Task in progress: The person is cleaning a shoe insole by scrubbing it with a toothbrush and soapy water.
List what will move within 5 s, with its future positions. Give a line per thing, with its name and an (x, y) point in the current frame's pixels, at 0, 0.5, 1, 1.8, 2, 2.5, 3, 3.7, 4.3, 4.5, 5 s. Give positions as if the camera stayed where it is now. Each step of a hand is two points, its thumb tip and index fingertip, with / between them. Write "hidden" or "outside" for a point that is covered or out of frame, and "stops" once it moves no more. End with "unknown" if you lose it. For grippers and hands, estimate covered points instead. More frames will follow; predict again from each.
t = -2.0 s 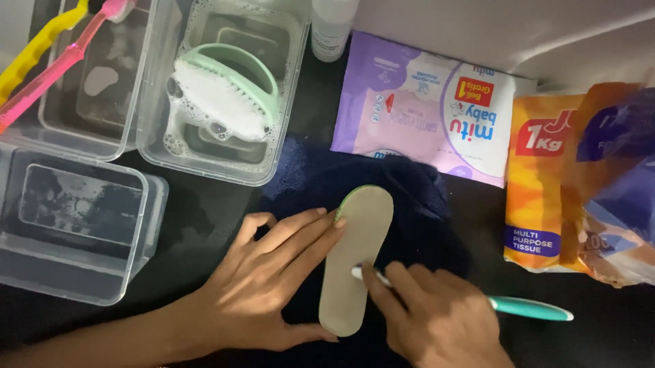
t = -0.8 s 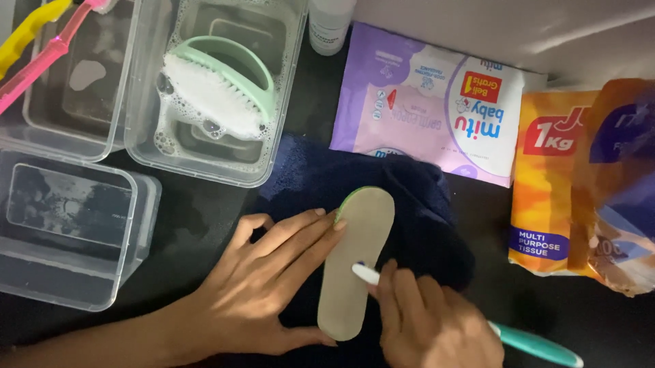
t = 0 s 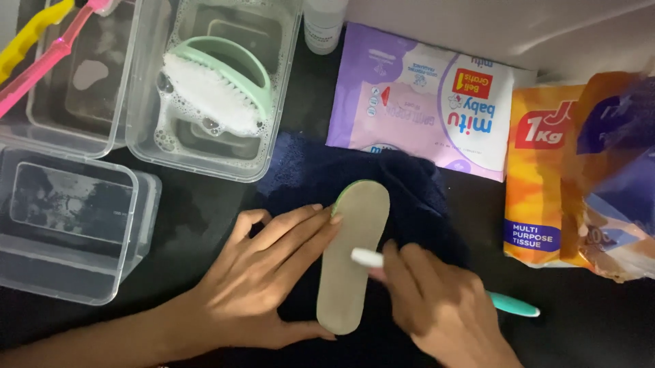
beige shoe insole with green edge: (350, 256) (350, 258) (351, 257) (350, 258) (350, 257) (350, 255) (349, 250) (349, 249) (349, 248) (348, 248) (348, 269)
teal and white toothbrush: (448, 287) (453, 325) (439, 301) (438, 316) (437, 305) (400, 271) (431, 251) (415, 262) (410, 262) (409, 261) (412, 273)
left hand: (341, 336)/(339, 221) (341, 338)/(338, 221) (340, 339)/(339, 221) (342, 335)/(340, 222) (339, 335)/(341, 223) (339, 331)/(344, 226) (340, 335)/(341, 220) (336, 327)/(339, 220) (334, 324)/(337, 219) (334, 325)/(338, 219) (313, 356)/(338, 243)
right hand: (376, 267)/(386, 251) (358, 286)/(384, 273) (396, 309)/(353, 305) (362, 328)/(347, 318) (360, 345)/(354, 324) (330, 306)/(333, 314) (364, 266)/(341, 261) (338, 310)/(358, 315) (334, 319)/(358, 317) (332, 319)/(355, 316) (339, 329)/(351, 317)

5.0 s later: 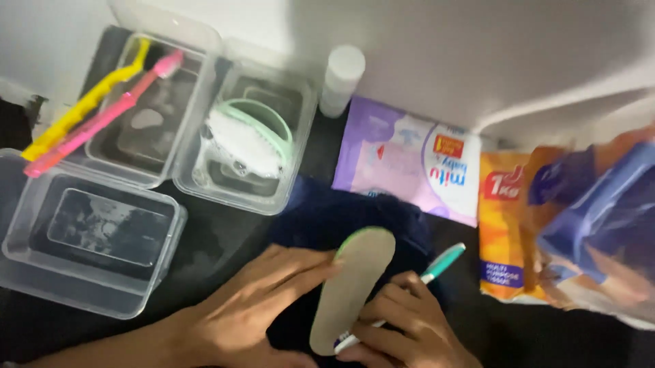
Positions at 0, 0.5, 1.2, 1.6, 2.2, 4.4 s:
beige shoe insole with green edge: (349, 289) (302, 330) (292, 317) (300, 301) (306, 296) (305, 293)
teal and white toothbrush: (401, 297) (389, 315) (385, 298) (398, 287) (435, 281) (448, 297)
left hand: (316, 365)/(340, 267) outside/(317, 278) (277, 330)/(326, 286) (297, 312)/(313, 280) (302, 306)/(318, 274) (303, 315)/(319, 260)
right hand: (338, 344)/(348, 336) (354, 333)/(352, 318) (308, 318)/(321, 312) (324, 304)/(341, 301) (358, 270)/(375, 274) (354, 288)/(378, 294)

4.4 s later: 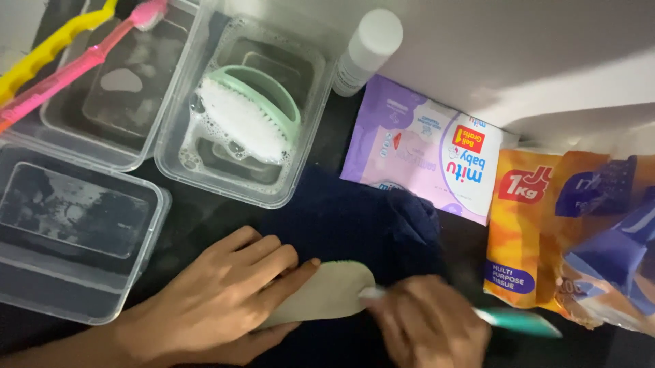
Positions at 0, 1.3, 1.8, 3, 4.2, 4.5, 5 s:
beige shoe insole with green edge: (302, 300) (316, 319) (323, 318) (328, 316) (333, 304) (328, 306) (327, 303)
teal and white toothbrush: (461, 312) (429, 316) (459, 321) (460, 325) (472, 324) (438, 307) (457, 297)
left hand: (298, 323)/(318, 264) (318, 326)/(322, 294) (309, 312)/(326, 302) (308, 303)/(326, 300) (313, 300)/(326, 298) (307, 303)/(325, 297) (301, 309)/(322, 306)
right hand: (357, 296)/(383, 303) (334, 314)/(365, 325) (358, 289)/(381, 306) (360, 294)/(381, 304) (361, 286)/(383, 292) (344, 316)/(372, 325) (385, 272)/(382, 265)

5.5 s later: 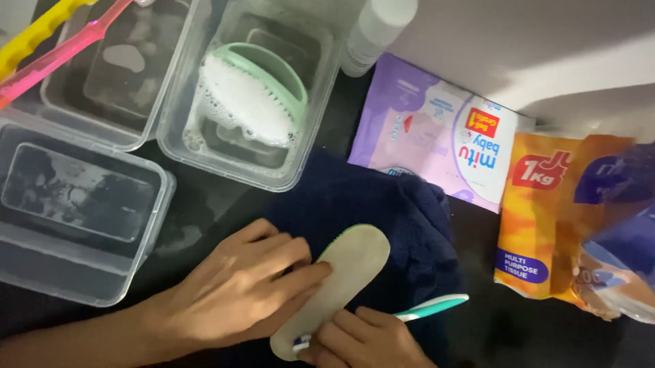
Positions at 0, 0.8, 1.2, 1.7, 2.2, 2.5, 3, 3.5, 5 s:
beige shoe insole with green edge: (332, 291) (325, 292) (325, 291) (334, 287) (345, 284) (347, 287) (348, 288) (350, 283) (348, 293)
teal and white toothbrush: (383, 321) (407, 300) (429, 283) (379, 300) (417, 291) (414, 305) (460, 296) (426, 293) (485, 267)
left hand: (316, 278)/(328, 272) (308, 272)/(322, 269) (297, 293)/(323, 271) (285, 348)/(337, 262) (302, 344)/(339, 269) (304, 344)/(337, 271) (296, 354)/(336, 274) (303, 347)/(344, 270) (304, 353)/(358, 268)
right hand: (363, 290)/(358, 294) (316, 325)/(334, 331) (353, 310)/(359, 306) (323, 338)/(336, 355) (342, 313)/(340, 321) (347, 327)/(356, 329) (359, 301)/(364, 299) (344, 321)/(342, 324) (396, 274)/(390, 276)

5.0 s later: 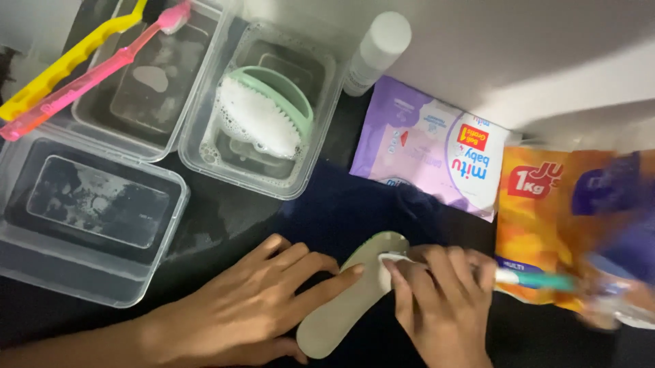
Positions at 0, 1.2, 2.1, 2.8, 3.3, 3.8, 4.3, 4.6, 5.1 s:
beige shoe insole with green edge: (352, 296) (322, 308) (321, 301) (319, 289) (312, 299) (314, 299) (315, 317) (314, 314) (316, 310)
teal and white toothbrush: (481, 273) (488, 305) (453, 309) (469, 322) (427, 318) (494, 320) (428, 309) (445, 323) (469, 309)
left hand: (310, 356)/(361, 271) (326, 325)/(349, 281) (325, 321)/(352, 281) (326, 321)/(340, 267) (332, 326)/(339, 256) (331, 345)/(337, 253) (328, 342)/(345, 275) stops
right hand: (397, 282)/(391, 284) (412, 274)/(418, 278) (361, 332)/(397, 345) (368, 301)/(392, 325) (343, 302)/(362, 318) (389, 285)/(388, 292) (347, 324)/(383, 335) (351, 314)/(388, 335) (369, 296)/(389, 307)

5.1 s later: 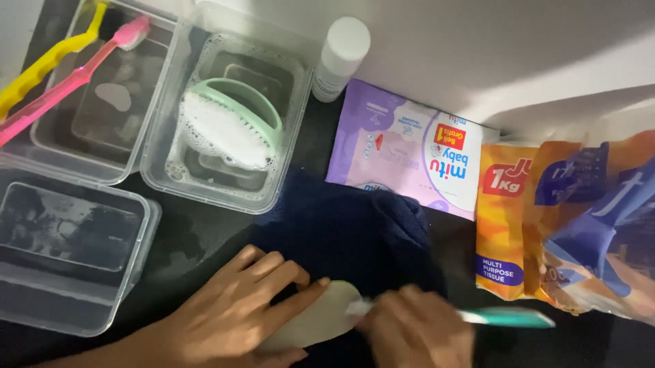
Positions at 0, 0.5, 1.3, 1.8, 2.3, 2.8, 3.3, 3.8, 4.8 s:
beige shoe insole with green edge: (297, 324) (310, 340) (305, 318) (305, 315) (305, 315) (304, 313) (306, 312) (306, 313) (310, 316)
teal and white toothbrush: (450, 315) (419, 306) (432, 305) (423, 301) (430, 303) (436, 304) (441, 303) stops
left hand: (310, 353)/(327, 284) (295, 337)/(335, 309) (307, 340)/(316, 313) (307, 336)/(310, 318) (305, 337)/(314, 317) (306, 339)/(313, 315) (307, 339)/(314, 316) (308, 335)/(312, 316) (310, 344)/(319, 318)
right hand: (350, 307)/(371, 317) (341, 345)/(373, 349) (349, 326)/(363, 330) (352, 318)/(344, 315) (352, 325)/(349, 314) (369, 322)/(357, 322) (365, 326)/(359, 325) (368, 324)/(363, 327) (376, 323)/(371, 335)

